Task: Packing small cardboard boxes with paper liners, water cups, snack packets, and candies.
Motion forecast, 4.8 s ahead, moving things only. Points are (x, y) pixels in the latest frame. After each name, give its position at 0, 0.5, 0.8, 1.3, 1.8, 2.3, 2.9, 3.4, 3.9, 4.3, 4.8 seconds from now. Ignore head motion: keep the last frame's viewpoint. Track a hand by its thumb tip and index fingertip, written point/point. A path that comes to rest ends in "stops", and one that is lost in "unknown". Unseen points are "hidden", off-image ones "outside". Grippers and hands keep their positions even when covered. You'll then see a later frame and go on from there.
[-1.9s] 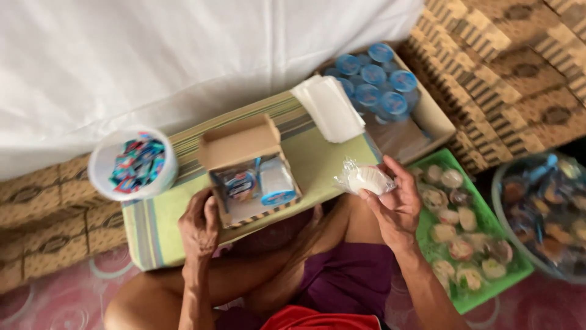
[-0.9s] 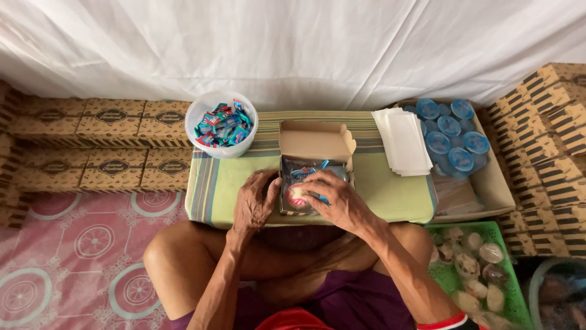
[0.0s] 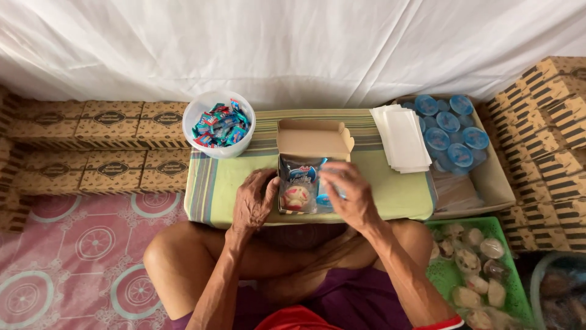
teal wrapped candy: hidden hidden hidden hidden hidden hidden hidden hidden (205, 112) (284, 151) (285, 163)
left hand: (279, 179)/(277, 171) (278, 178)/(278, 170) (279, 179)/(279, 171) (277, 177)/(278, 169) (275, 176)/(278, 171) (220, 112)/(220, 110) (222, 131)/(221, 130) (214, 117)/(212, 112) (211, 107)/(205, 107) (264, 144)/(262, 146) (273, 151)/(268, 150)
right hand: (325, 182)/(318, 175) (350, 170)/(347, 174) (354, 171)/(351, 171) (337, 221)/(350, 165) (337, 217)/(346, 169) (335, 217)/(347, 174) (336, 216)/(347, 177) stops

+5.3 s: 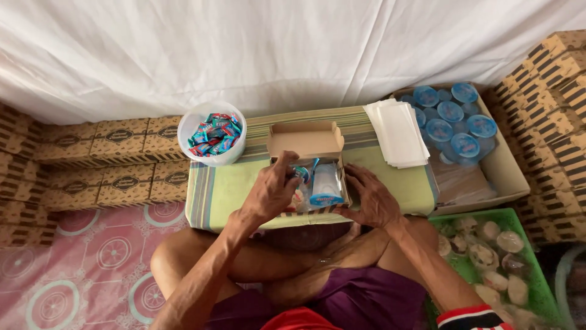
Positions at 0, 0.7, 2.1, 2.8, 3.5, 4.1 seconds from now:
teal wrapped candy: (300, 173) (309, 183) (302, 186) (302, 186) hidden hidden
left hand: (296, 180)/(299, 159) (304, 178)/(308, 180) (276, 145)/(265, 136) (266, 169)/(265, 145) (269, 206)/(279, 188) (274, 210)/(279, 190)
right hand: (332, 212)/(341, 176) (332, 212)/(342, 177) (335, 132)/(347, 124) (352, 165)/(346, 141) (354, 203)/(339, 182) (344, 207)/(341, 182)

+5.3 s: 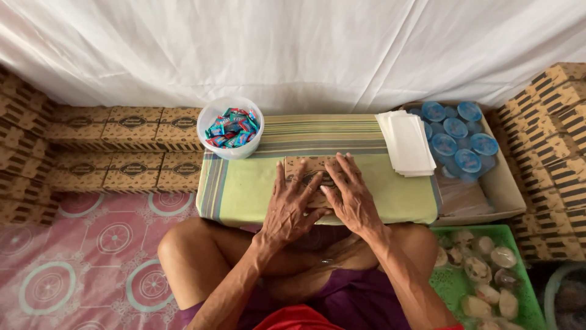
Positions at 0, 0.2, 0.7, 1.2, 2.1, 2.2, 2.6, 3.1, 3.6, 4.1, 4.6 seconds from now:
left hand: (331, 211)/(322, 174) (328, 211)/(321, 175) (323, 211)/(324, 175) (317, 212)/(324, 185) (303, 209)/(304, 184) (302, 208)/(304, 183) (296, 207)/(304, 181) (303, 206)/(302, 176) (297, 212)/(291, 181) (280, 235)/(272, 220) (300, 226)/(303, 220)
right hand: (324, 188)/(325, 163) (321, 200)/(322, 172) (321, 207)/(323, 172) (333, 209)/(326, 187) (339, 212)/(335, 193) (352, 212)/(346, 194) (346, 212)/(348, 190) (337, 206)/(344, 177) (330, 213)/(342, 185) (350, 202)/(356, 183) (349, 204)/(345, 190)

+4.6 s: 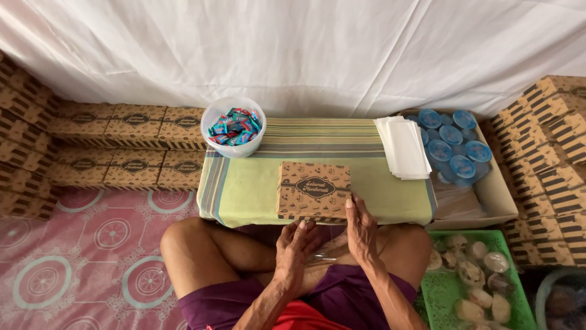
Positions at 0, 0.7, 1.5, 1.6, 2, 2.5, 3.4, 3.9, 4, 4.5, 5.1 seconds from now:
patterned brown cardboard snack box: (314, 192) (311, 192) (305, 199) (304, 198) (300, 197) (296, 208) (88, 200) (62, 192) (55, 189) (45, 178) (32, 165)
left hand: (301, 225)/(304, 220) (321, 217)/(322, 217) (310, 224)/(301, 225) (315, 225)/(299, 225) (310, 222)/(296, 222) (301, 232)/(288, 229) (103, 226)/(119, 224) (80, 197)/(92, 201) (74, 194)/(84, 195) (56, 190)/(42, 206) (80, 191)/(60, 166)
right hand: (349, 204)/(345, 192) (337, 214)/(344, 194) (343, 193)/(346, 181) (339, 190)/(340, 182) (335, 194)/(336, 188) (340, 182)/(335, 186) (331, 183)/(330, 180) (331, 183)/(331, 179) (330, 182)/(329, 178) (333, 185)/(331, 181) (330, 188)/(328, 183)

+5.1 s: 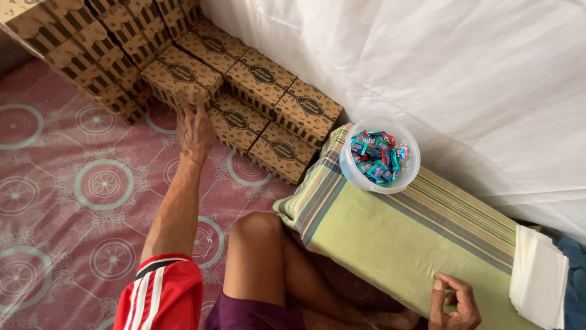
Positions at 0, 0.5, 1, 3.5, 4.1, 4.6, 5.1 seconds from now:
patterned brown cardboard snack box: (181, 78) (182, 75) (196, 80) stops
patterned brown cardboard snack box: hidden hidden hidden outside outside (483, 310) (452, 295)
left hand: (199, 120)/(198, 89) (197, 119)/(196, 91) (240, 134)/(226, 107) unknown
right hand: (439, 286)/(440, 280) (440, 286)/(442, 280) (435, 296)/(440, 285) outside outside outside outside

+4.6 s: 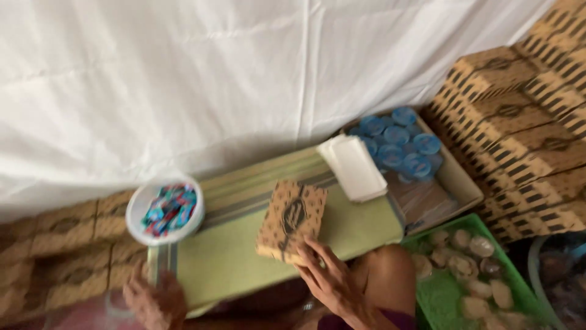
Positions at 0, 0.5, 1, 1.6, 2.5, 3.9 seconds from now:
patterned brown cardboard snack box: (293, 221) (277, 231) (277, 237) (279, 231) (273, 233) (274, 229)
left hand: (161, 273)/(141, 263) (259, 287)/(251, 243) (266, 280)/(246, 240) (270, 280)/(245, 235) (224, 202)/(230, 224) (223, 226)/(220, 214)
right hand: (299, 267)/(299, 246) (313, 237)/(326, 211) (318, 234)/(319, 224) (317, 233)/(317, 227) (315, 263)/(318, 239) (359, 184)/(362, 185)

